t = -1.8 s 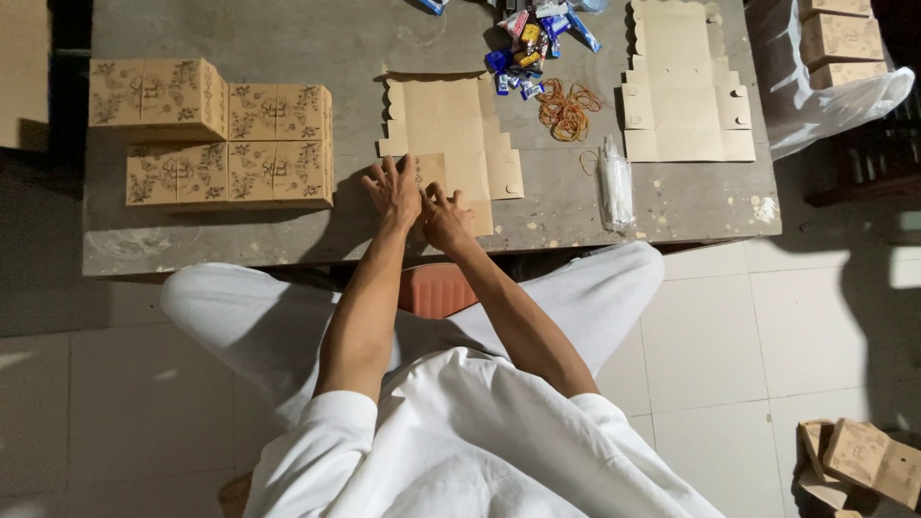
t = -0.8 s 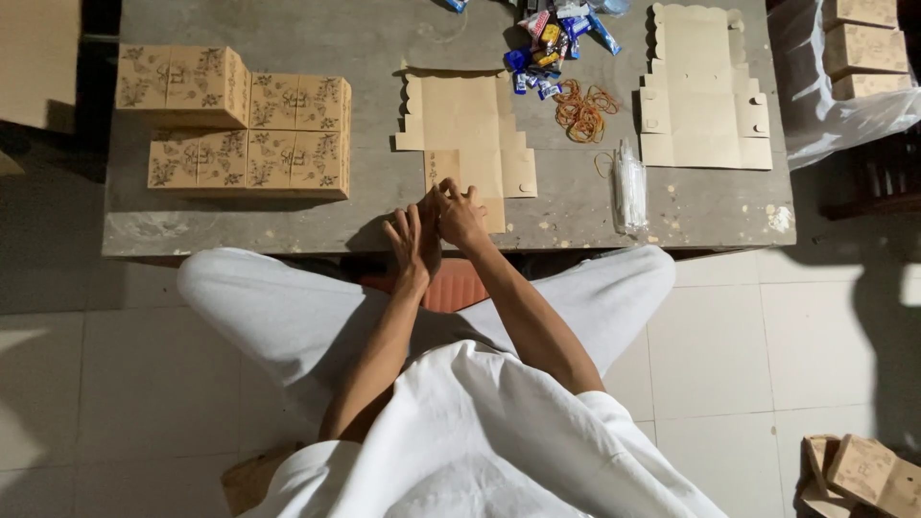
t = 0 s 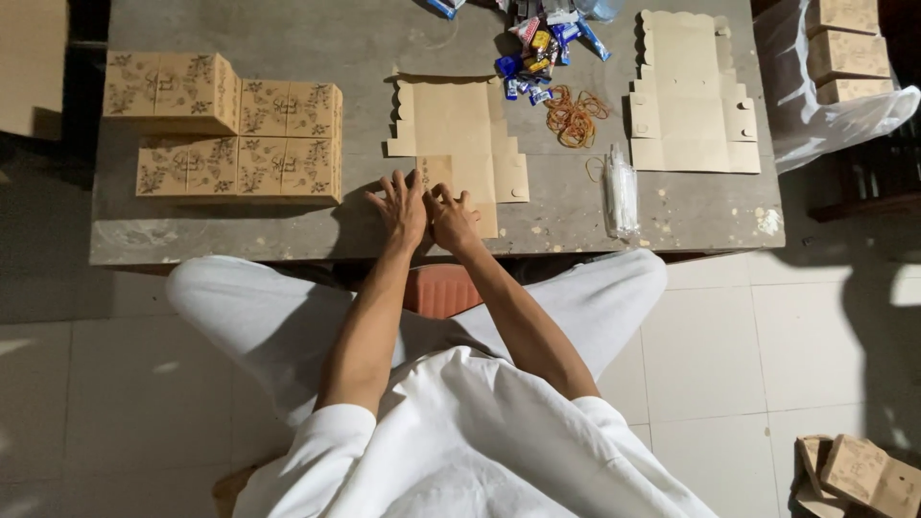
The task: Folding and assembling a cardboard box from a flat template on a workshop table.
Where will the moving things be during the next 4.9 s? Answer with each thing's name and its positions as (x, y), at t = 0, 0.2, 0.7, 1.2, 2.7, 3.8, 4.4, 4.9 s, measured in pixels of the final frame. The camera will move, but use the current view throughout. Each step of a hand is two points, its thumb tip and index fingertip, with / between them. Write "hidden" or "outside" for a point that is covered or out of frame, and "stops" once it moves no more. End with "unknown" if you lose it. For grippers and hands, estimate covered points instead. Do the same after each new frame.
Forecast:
left hand: (413, 191)/(416, 176) (415, 186)/(415, 172) (412, 188)/(417, 164) (409, 234)/(418, 214) (461, 219)/(485, 182) (483, 231)/(490, 182) (480, 229)/(488, 182) (483, 219)/(476, 199)
right hand: (433, 229)/(426, 197) (431, 230)/(426, 195) (429, 228)/(424, 194) (437, 226)/(429, 197) (452, 233)/(487, 188) (516, 203)/(537, 181) (504, 196)/(520, 182) (518, 194)/(510, 181)

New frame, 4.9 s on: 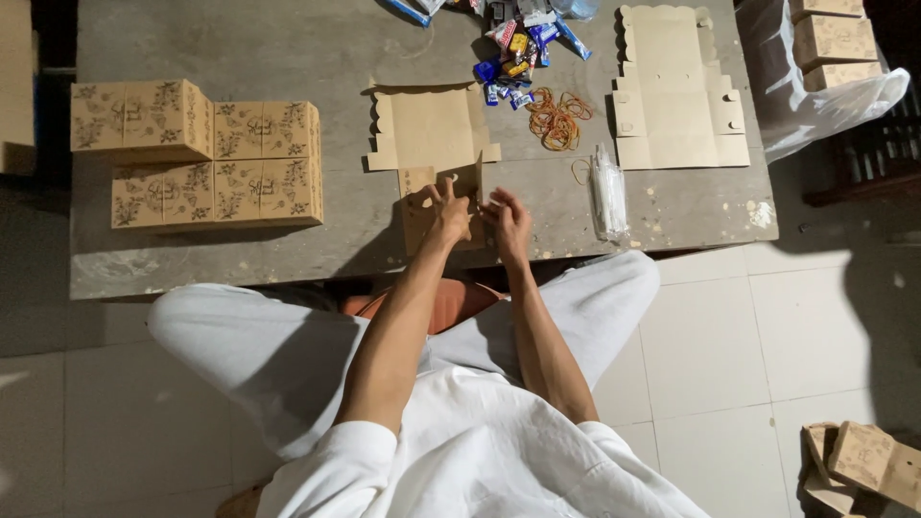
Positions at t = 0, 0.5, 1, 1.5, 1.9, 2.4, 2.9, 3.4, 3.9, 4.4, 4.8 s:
left hand: (471, 228)/(464, 208) (463, 238)/(452, 197) (464, 235)/(458, 187) (467, 235)/(455, 185) (472, 226)/(455, 183) (472, 215)/(452, 187) stops
right hand: (504, 202)/(496, 189) (476, 210)/(472, 193) (469, 206)/(470, 199) (478, 224)/(476, 222) (468, 215)/(475, 212) (465, 206)/(476, 189) (457, 186)/(471, 169) (453, 178)/(465, 161) (457, 200)/(463, 180) (467, 232)/(470, 218) (464, 232)/(473, 206)

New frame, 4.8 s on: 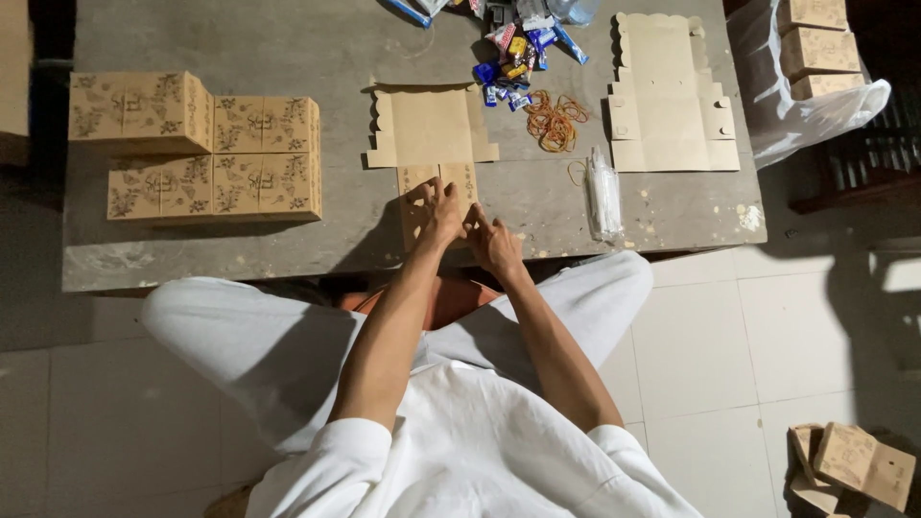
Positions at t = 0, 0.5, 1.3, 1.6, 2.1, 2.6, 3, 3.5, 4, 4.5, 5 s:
left hand: (469, 232)/(450, 187) (455, 228)/(451, 185) (457, 232)/(452, 193) (464, 236)/(449, 203) (464, 225)/(429, 179) (455, 237)/(428, 204) (448, 240)/(418, 216) (448, 240)/(410, 200) (450, 239)/(442, 225) (408, 209)/(377, 168) (406, 194)/(393, 166)
right hand: (466, 229)/(475, 205) (465, 208)/(469, 186) (463, 186)/(468, 168) (465, 186)/(467, 176) (440, 203)/(424, 172) (425, 199)/(425, 180) (426, 209)/(408, 153) (418, 200)/(409, 170) (410, 194)/(396, 156) (404, 189)/(391, 156) (407, 184)/(392, 152)

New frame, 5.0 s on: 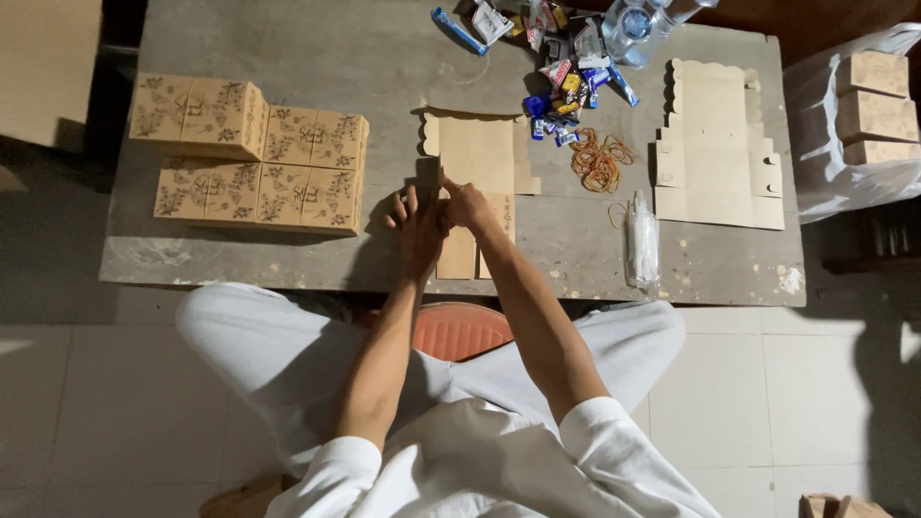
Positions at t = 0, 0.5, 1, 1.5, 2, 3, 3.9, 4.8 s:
left hand: (445, 218)/(436, 189) (446, 217)/(438, 191) (427, 210)/(439, 176) (427, 190)/(432, 171) (428, 184)/(433, 165) (424, 199)/(430, 184) (428, 199)/(430, 181) (436, 275)/(438, 255)

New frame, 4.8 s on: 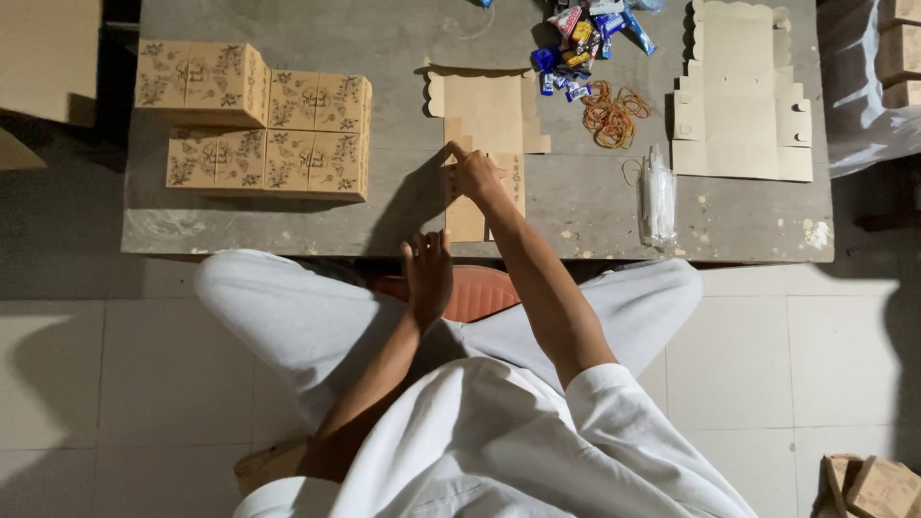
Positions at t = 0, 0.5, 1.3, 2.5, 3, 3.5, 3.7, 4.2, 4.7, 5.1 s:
flat brown cardboard box template: (484, 152) (484, 152) (471, 154) (464, 151) (467, 152) stops
left hand: (441, 254)/(443, 233) (452, 254)/(446, 248) (483, 162)/(497, 140) (481, 169)/(497, 139) (485, 170)/(502, 140) (483, 164)/(483, 120) (481, 162)/(501, 127) (481, 163)/(501, 135) stops
right hand: (453, 173)/(448, 152) (451, 172)/(447, 147) (454, 180)/(454, 150) (520, 163)/(522, 152) (520, 157)/(521, 146) (511, 165)/(503, 146) (505, 161)/(502, 145) (507, 164)/(504, 135) (516, 153)/(505, 125) (516, 151)/(506, 124)

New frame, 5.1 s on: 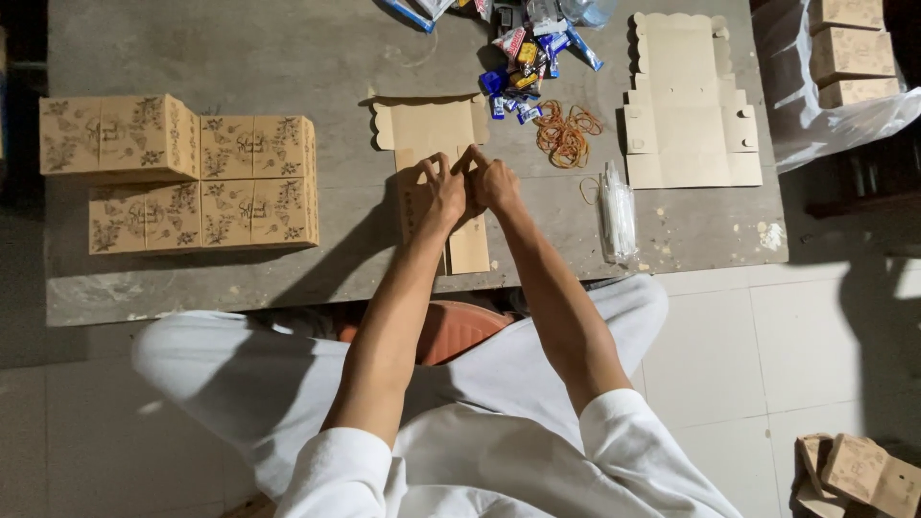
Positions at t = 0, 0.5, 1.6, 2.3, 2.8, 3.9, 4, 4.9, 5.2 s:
left hand: (454, 193)/(465, 163) (453, 183)/(467, 157) (464, 168)/(462, 151) (449, 188)/(463, 155) (450, 187)/(452, 170) (452, 182)/(465, 163) (453, 181)/(465, 165) (452, 187)/(467, 168) (460, 191)/(461, 167)
right hand: (483, 175)/(470, 148) (480, 180)/(469, 154) (479, 196)/(468, 163) (475, 178)/(467, 145) (468, 172)/(463, 142) (485, 232)/(476, 203) (493, 245)/(480, 212) (492, 282)/(488, 257) (492, 301)/(490, 275)

